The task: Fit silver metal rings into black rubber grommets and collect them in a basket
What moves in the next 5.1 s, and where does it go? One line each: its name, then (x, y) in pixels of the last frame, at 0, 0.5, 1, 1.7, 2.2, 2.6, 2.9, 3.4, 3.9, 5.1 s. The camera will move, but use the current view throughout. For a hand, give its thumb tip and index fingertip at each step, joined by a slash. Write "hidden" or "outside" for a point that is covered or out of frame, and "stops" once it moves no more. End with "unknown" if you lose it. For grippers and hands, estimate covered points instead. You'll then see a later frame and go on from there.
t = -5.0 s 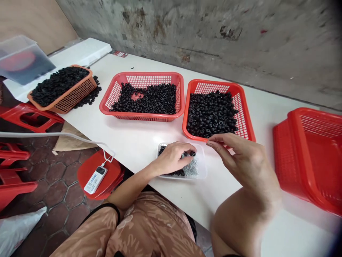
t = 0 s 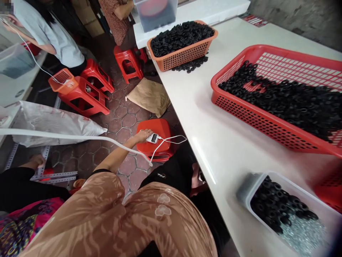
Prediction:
left hand: (149, 141)/(153, 135) (171, 161)/(173, 155) (177, 139)/(174, 138) outside unknown

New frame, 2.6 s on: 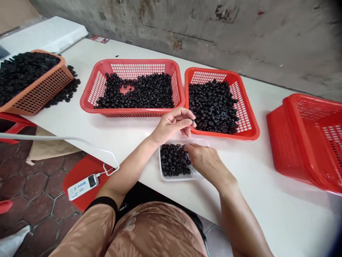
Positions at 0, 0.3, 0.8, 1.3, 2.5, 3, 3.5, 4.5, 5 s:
left hand: (195, 121)/(192, 120) (196, 122)/(194, 122) (193, 120)/(190, 123) (190, 117)/(188, 117) (188, 117)/(187, 118) (188, 120)/(188, 120) (190, 120)/(189, 120) (190, 123)/(187, 123) (192, 123)/(191, 123)
right hand: (196, 152)/(187, 152) (190, 151)/(182, 149) (203, 144)/(194, 140) (200, 141)/(193, 138) (184, 148)/(180, 152) (181, 148)/(179, 152) (192, 121)/(192, 120) (190, 125)/(186, 119) (191, 124)/(187, 119)

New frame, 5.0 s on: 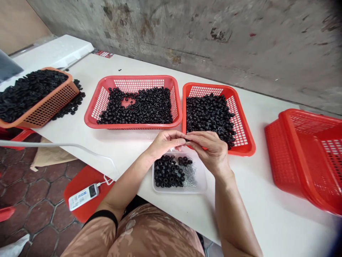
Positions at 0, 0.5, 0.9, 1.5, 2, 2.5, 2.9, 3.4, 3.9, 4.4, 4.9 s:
left hand: (188, 142)/(188, 140) (188, 142)/(187, 141) (186, 138)/(188, 139) (186, 141)/(187, 142) (188, 140)/(187, 144) (189, 141)/(191, 141) (188, 142)/(190, 128) (187, 142)/(189, 129) (187, 140)/(187, 128) (187, 138)/(187, 140) (188, 142)/(187, 145)

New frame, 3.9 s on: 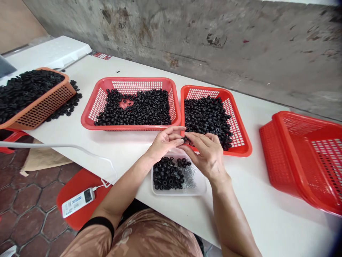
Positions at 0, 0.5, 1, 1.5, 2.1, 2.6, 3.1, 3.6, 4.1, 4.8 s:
left hand: (186, 141)/(186, 130) (186, 139)/(186, 141) (187, 143)/(186, 146) (188, 143)/(188, 146) (189, 144)/(188, 147) (187, 142)/(185, 151) (186, 144)/(188, 145) (186, 140)/(186, 140) (185, 135)/(187, 142) (184, 140)/(188, 146)

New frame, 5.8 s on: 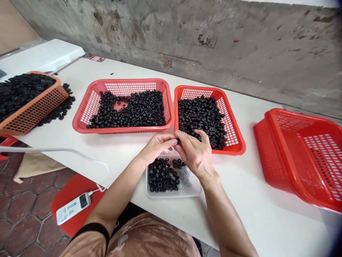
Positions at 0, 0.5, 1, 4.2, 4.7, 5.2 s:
black rubber grommet: (177, 141) (200, 142) (235, 144) hidden hidden hidden
left hand: (181, 142)/(181, 145) (180, 141)/(177, 147) (171, 130)/(175, 133) (175, 142)/(171, 144) (171, 142)/(171, 142) (173, 142)/(173, 140)
right hand: (175, 142)/(173, 134) (175, 143)/(171, 134) (225, 140)/(223, 126) unknown

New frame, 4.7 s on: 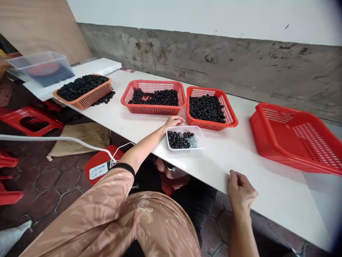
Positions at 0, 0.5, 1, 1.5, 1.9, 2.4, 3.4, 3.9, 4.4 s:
left hand: (184, 121)/(183, 121) (185, 119)/(185, 120) (187, 117)/(188, 121) (187, 117)/(186, 120) (192, 125)/(194, 124) stops
right hand: (231, 171)/(231, 173) (205, 135)/(204, 136) (191, 133)/(189, 136) (186, 138)/(188, 140) (192, 120)/(190, 127) (196, 139)/(196, 143) (193, 139)/(189, 141) (189, 141)/(186, 141) (189, 139)/(188, 142)

